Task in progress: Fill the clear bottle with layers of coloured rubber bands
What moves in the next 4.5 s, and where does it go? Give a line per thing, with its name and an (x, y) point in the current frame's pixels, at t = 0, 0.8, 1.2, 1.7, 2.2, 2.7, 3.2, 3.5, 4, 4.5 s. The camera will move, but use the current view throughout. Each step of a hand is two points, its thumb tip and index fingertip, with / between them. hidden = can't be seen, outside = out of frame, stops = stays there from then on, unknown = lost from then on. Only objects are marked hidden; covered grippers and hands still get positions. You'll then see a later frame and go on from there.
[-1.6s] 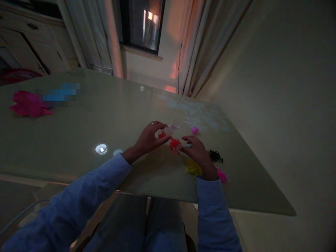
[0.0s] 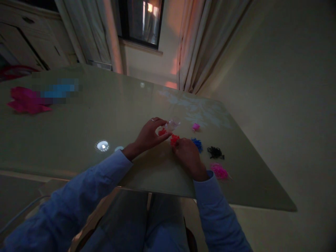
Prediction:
clear bottle: (169, 128) (168, 128) (169, 131) (170, 136) (170, 137) (170, 137) (170, 136) (171, 134) (168, 130) (174, 132)
small bunch of red rubber bands: hidden (180, 139) (188, 132) (183, 132) (181, 135) (183, 132) hidden hidden hidden hidden
left hand: (171, 133)/(168, 126) (171, 133)/(168, 125) (170, 135)/(169, 126) (170, 139)/(171, 130) (171, 140)/(171, 131) (171, 140)/(171, 131) (172, 141)/(171, 131) (173, 140)/(172, 131) (171, 127)/(171, 128) (174, 139)/(171, 132)
right hand: (174, 144)/(175, 147) (179, 140)/(180, 144) (188, 134)/(189, 137) (183, 135)/(183, 136) (181, 136)/(181, 136) (183, 135)/(183, 133) (184, 134)/(184, 132) (186, 133)/(186, 129) (183, 135)/(184, 129) (176, 139)/(182, 123)

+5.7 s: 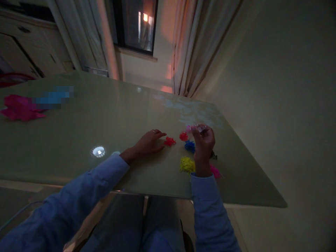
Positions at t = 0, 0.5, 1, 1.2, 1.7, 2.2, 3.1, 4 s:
clear bottle: (192, 133) (190, 134) (187, 134) (187, 134) (187, 134) (187, 134) (177, 138) (175, 138)
small bunch of red rubber bands: hidden hidden hidden hidden (163, 140) (165, 128) (166, 130) (168, 135)
left hand: (164, 145)/(167, 135) (166, 144)/(166, 142) (166, 143)/(166, 144) (164, 142)/(165, 144) (160, 138)/(161, 141) (164, 129)/(162, 133) (165, 132)/(162, 133) (166, 136)/(164, 137)
right hand: (192, 126)/(199, 127) (190, 127)/(195, 127) (187, 127)/(193, 127) (187, 127)/(193, 127) (187, 127)/(192, 127) (185, 129)/(191, 127) (173, 136)/(174, 129) (170, 138)/(170, 130)

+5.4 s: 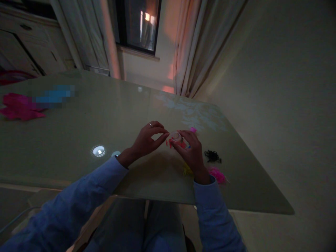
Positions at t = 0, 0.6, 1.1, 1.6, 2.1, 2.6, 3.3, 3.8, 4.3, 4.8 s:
clear bottle: (178, 140) (178, 140) (176, 139) (168, 133) (165, 130) (166, 130) (166, 131) (166, 132) (167, 136) (167, 137)
small bunch of red rubber bands: hidden hidden hidden hidden hidden hidden hidden (177, 142) (178, 139) (183, 133)
left hand: (169, 134)/(168, 135) (171, 139)/(171, 133) (175, 153)/(176, 131) (172, 140)/(169, 134) (168, 135)/(164, 129) (168, 136)/(164, 128) (168, 137)/(165, 129) (169, 138)/(165, 130) (167, 140)/(166, 131) (164, 140)/(165, 132)
right hand: (172, 141)/(175, 132) (182, 134)/(183, 131) (176, 139)/(178, 130) (191, 131)/(191, 127) (180, 143)/(180, 138) (179, 145)/(177, 143) (177, 144)/(177, 143) (178, 143)/(177, 144) (179, 139)/(178, 142) (184, 135)/(183, 137)

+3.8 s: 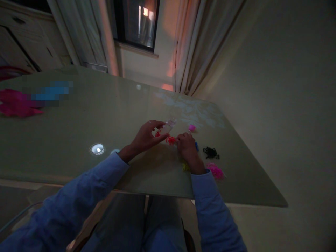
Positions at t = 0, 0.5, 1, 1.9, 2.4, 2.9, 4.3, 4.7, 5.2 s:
clear bottle: (166, 129) (167, 133) (167, 133) (167, 134) (166, 135) (166, 134) (181, 132) (190, 131) (185, 132)
small bunch of red rubber bands: (176, 139) (178, 136) (182, 130) (178, 131) (175, 133) hidden hidden hidden hidden
left hand: (168, 134)/(164, 126) (166, 137)/(165, 128) (164, 137)/(165, 129) (163, 138)/(166, 130) (164, 138)/(166, 130) (167, 138)/(167, 129) (170, 141)/(168, 130) (159, 139)/(165, 135) (163, 137)/(168, 134)
right hand: (177, 140)/(176, 141) (178, 136)/(177, 139) (183, 132)/(182, 134) (179, 132)/(178, 133) (177, 132)/(178, 133) (182, 130)/(182, 132) (180, 131)/(185, 125) (186, 129)/(193, 124) (182, 130)/(189, 125)

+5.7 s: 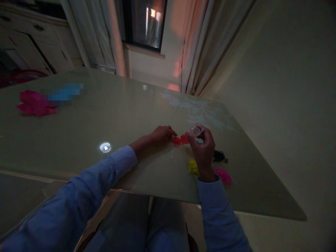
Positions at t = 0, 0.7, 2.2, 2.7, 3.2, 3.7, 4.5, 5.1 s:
small bunch of red rubber bands: hidden (174, 138) (174, 131) (177, 125) (181, 131) (182, 132) hidden hidden
left hand: (169, 137)/(176, 137) (171, 136)/(174, 138) (172, 128)/(172, 131) (174, 122)/(173, 127) (180, 128)/(179, 131) (181, 131)/(181, 131) (181, 130)/(184, 129) (180, 133)/(187, 129)
right hand: (188, 132)/(195, 127) (189, 132)/(196, 127) (188, 132)/(195, 127) (183, 135)/(189, 128) (181, 136)/(184, 128) stops

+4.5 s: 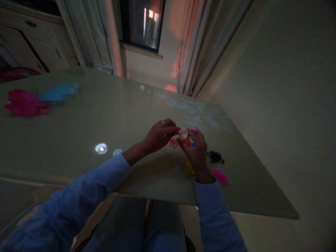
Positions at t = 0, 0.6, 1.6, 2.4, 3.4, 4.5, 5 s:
clear bottle: (184, 137) (184, 137) (182, 136) (171, 124) (170, 122) (171, 125) (171, 126)
left hand: (178, 132)/(181, 130) (178, 135)/(185, 130) (182, 145)/(181, 135) (176, 130)/(169, 124) (175, 126)/(169, 121) (175, 129)/(170, 124) (174, 131)/(171, 124)
right hand: (179, 138)/(182, 129) (179, 137)/(183, 130) (179, 138)/(183, 130) (178, 140)/(180, 134) (174, 147)/(178, 146) (179, 141)/(179, 144) (183, 138)/(183, 142)

